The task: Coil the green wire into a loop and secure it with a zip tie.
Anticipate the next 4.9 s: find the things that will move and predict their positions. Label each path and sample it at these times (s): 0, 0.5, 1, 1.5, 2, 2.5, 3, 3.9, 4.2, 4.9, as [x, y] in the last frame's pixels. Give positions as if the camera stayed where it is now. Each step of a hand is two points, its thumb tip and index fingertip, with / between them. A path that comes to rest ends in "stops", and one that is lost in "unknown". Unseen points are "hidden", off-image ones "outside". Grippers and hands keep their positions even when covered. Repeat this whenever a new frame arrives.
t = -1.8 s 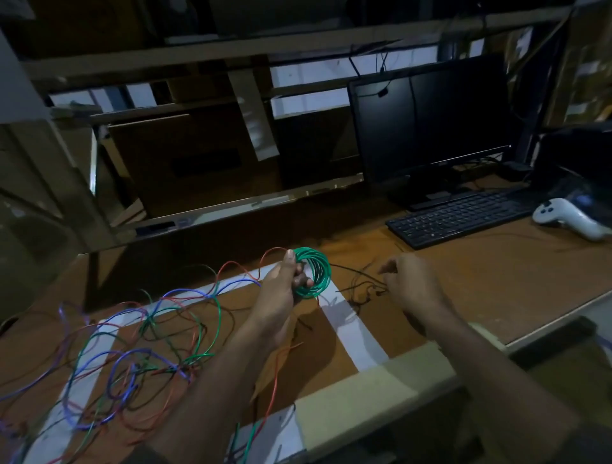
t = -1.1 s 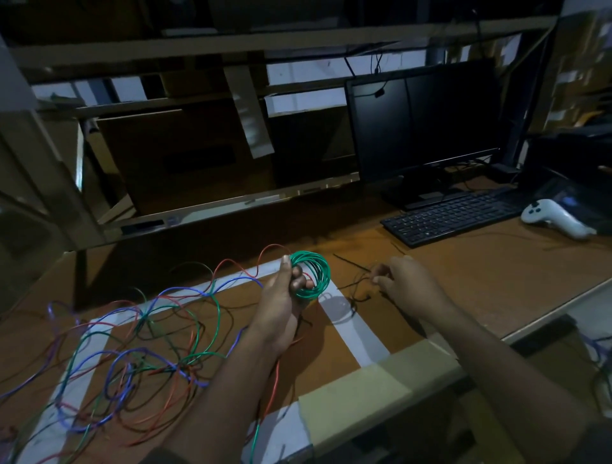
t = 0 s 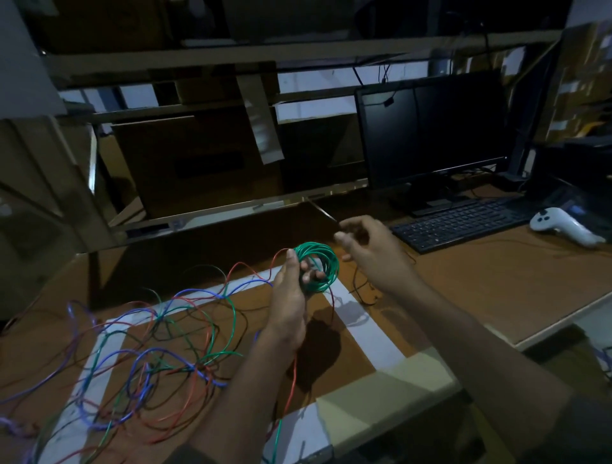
coiled green wire: [317, 266] [307, 258] [311, 252] [309, 271] [277, 261] [272, 257] [267, 258] [265, 250] [265, 251] [242, 254]
black zip tie: [325, 213] hidden hidden hidden [322, 228] [311, 271] [313, 253] [294, 272] [291, 282] [308, 241]
left hand: [292, 249]/[315, 261] [282, 239]/[303, 254] [285, 235]/[309, 252] [300, 254]/[311, 254] [263, 247]/[275, 255] [256, 246]/[269, 246] [249, 248]/[265, 252] [245, 247]/[263, 244] [246, 249]/[263, 247] [224, 245]/[234, 242]
right hand: [340, 230]/[341, 221] [304, 249]/[303, 229] [322, 241]/[315, 234] [314, 249]/[308, 240] [332, 224]/[316, 206] [331, 264]/[317, 266] [331, 249]/[314, 234] [320, 271]/[307, 260] [312, 269]/[304, 256] [348, 238]/[350, 232]

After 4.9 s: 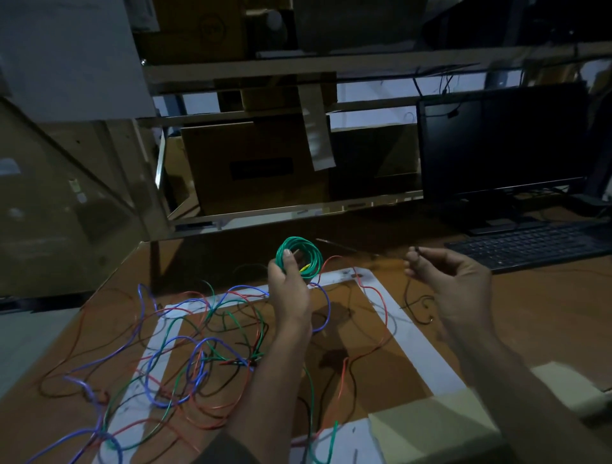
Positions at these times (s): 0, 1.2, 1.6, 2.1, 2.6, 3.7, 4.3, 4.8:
coiled green wire: [299, 259] [316, 264] [333, 261] [344, 268] [338, 279] [333, 286] [336, 290] [331, 284]
black zip tie: [368, 253] [354, 276] [331, 250] [356, 250] [344, 243] [334, 257] [335, 261] [331, 261]
left hand: [284, 249]/[292, 246] [303, 252]/[299, 252] [322, 253]/[314, 240] [332, 257]/[326, 230] [320, 256]/[331, 247] [319, 258]/[323, 246] [326, 261]/[329, 253] [317, 255]/[321, 249]
right hand: [413, 254]/[414, 248] [374, 277]/[377, 271] [355, 266]/[359, 262] [362, 239]/[368, 235] [349, 237]/[350, 230] [341, 248]/[341, 241] [339, 252]/[337, 247] [345, 249]/[340, 241]

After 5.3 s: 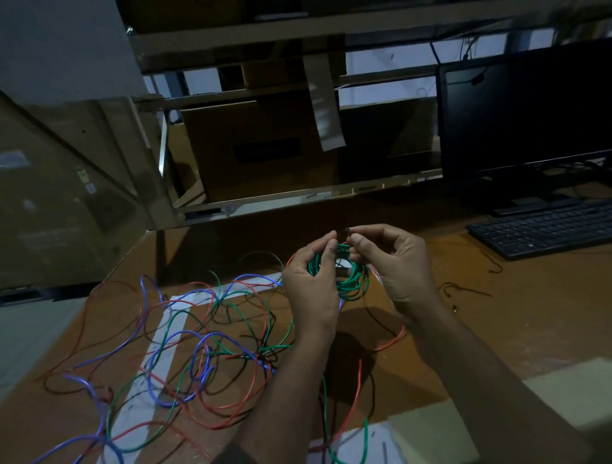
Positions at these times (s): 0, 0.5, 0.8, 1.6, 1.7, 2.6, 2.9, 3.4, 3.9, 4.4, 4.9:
coiled green wire: [344, 273] [343, 273] [342, 273] [339, 270] [339, 270] [342, 274] [348, 275] [335, 267] [323, 261] [318, 270] [314, 268]
black zip tie: [343, 245] [345, 244] [344, 244] [342, 245] [342, 245] [342, 245] [347, 245] [362, 240] [377, 239] [347, 273] hidden
left hand: [329, 242]/[330, 231] [326, 240]/[331, 236] [327, 240]/[332, 236] [324, 240]/[329, 237] [324, 240]/[328, 236] [330, 241]/[333, 233] [337, 245]/[340, 235] [321, 240]/[320, 229] [306, 237]/[305, 225] [304, 241]/[302, 231] [302, 237]/[285, 224]
right hand: [356, 237]/[353, 228] [355, 236]/[354, 229] [356, 238]/[354, 230] [352, 241]/[351, 234] [352, 241]/[352, 234] [350, 242]/[352, 232] [357, 236]/[355, 229] [386, 220]/[381, 220] [431, 215]/[424, 213] [348, 251]/[344, 240] [327, 256]/[332, 258]

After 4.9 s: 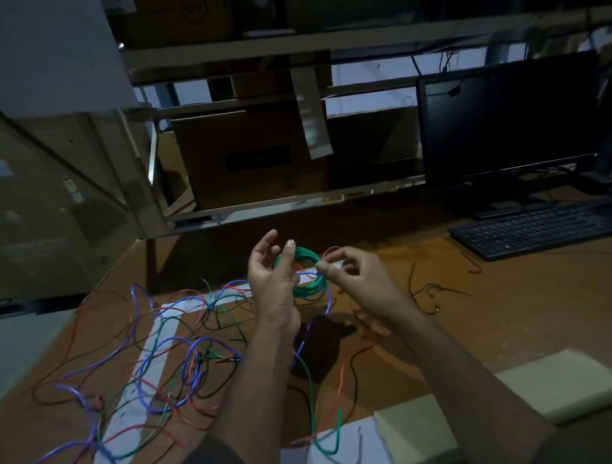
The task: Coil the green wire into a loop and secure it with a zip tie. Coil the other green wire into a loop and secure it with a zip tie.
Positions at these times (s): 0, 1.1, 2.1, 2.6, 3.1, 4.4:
coiled green wire: [304, 272] [387, 258] [375, 278] stops
loose green wire: [215, 340] [215, 340] [215, 340] [215, 340] [232, 328] [267, 245]
left hand: [293, 242]/[276, 230] [325, 241]/[323, 233] [292, 226]/[297, 220] [172, 307]/[186, 301] [182, 351]/[189, 342] [256, 272]/[220, 241]
right hand: [317, 260]/[322, 261] [394, 252]/[401, 259] [354, 279]/[354, 278] [261, 359]/[271, 335] [274, 329]/[272, 328] [298, 212]/[293, 212]

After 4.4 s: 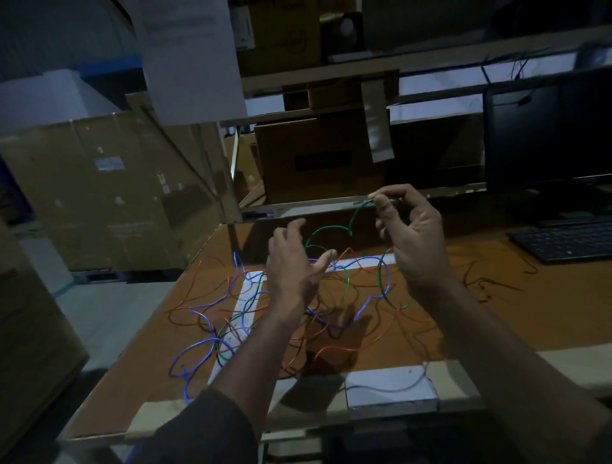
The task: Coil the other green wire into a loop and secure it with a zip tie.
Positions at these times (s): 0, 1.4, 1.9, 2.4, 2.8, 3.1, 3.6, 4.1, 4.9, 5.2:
loose green wire: [352, 220] [324, 206] [328, 198] [358, 193] [342, 112] [346, 163] [348, 198] [394, 173] [340, 134] [348, 166]
left hand: [331, 247]/[305, 221] [267, 180]/[289, 193] [316, 199]/[319, 197] [268, 192]/[280, 206] [319, 160]/[324, 173] [340, 196]/[339, 209] [338, 203]/[339, 209] [318, 233]/[318, 250] [305, 166]/[319, 184] [305, 179]/[313, 201]
right hand: [377, 197]/[372, 198] [403, 199]/[398, 203] [335, 185]/[324, 198] [452, 184]/[437, 187] [359, 210]/[387, 141] [363, 207]/[355, 159] [378, 203]/[368, 199] [477, 178]/[464, 183] [313, 219]/[321, 220] [345, 199]/[340, 208]

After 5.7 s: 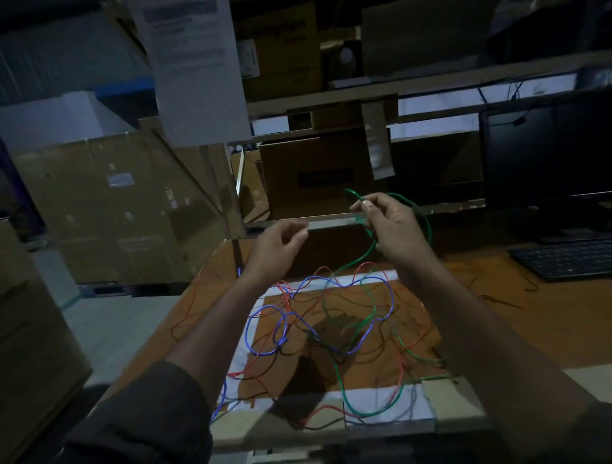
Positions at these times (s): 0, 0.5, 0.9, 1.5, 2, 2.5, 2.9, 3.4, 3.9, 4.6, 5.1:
loose green wire: [373, 234] [418, 253] [334, 214] [311, 226] [293, 265] [314, 222] [270, 260] [284, 214] [231, 215] [300, 243] [224, 215]
left hand: [304, 228]/[307, 222] [293, 224]/[305, 231] [317, 209]/[325, 228] [261, 200]/[275, 191] [272, 213]/[280, 197] [290, 217]/[296, 234] [261, 200]/[276, 213] [256, 198]/[263, 205] [202, 192]/[219, 178] [289, 233]/[311, 250] [191, 194]/[218, 176]
right hand: [366, 198]/[350, 204] [421, 174]/[405, 182] [344, 213]/[335, 225] [318, 265]/[320, 271] [291, 286]/[310, 298] [331, 220]/[334, 249] [302, 286]/[295, 287] [309, 246]/[317, 265] [322, 273]/[319, 282] [328, 220]/[327, 234] [328, 267]/[332, 283]

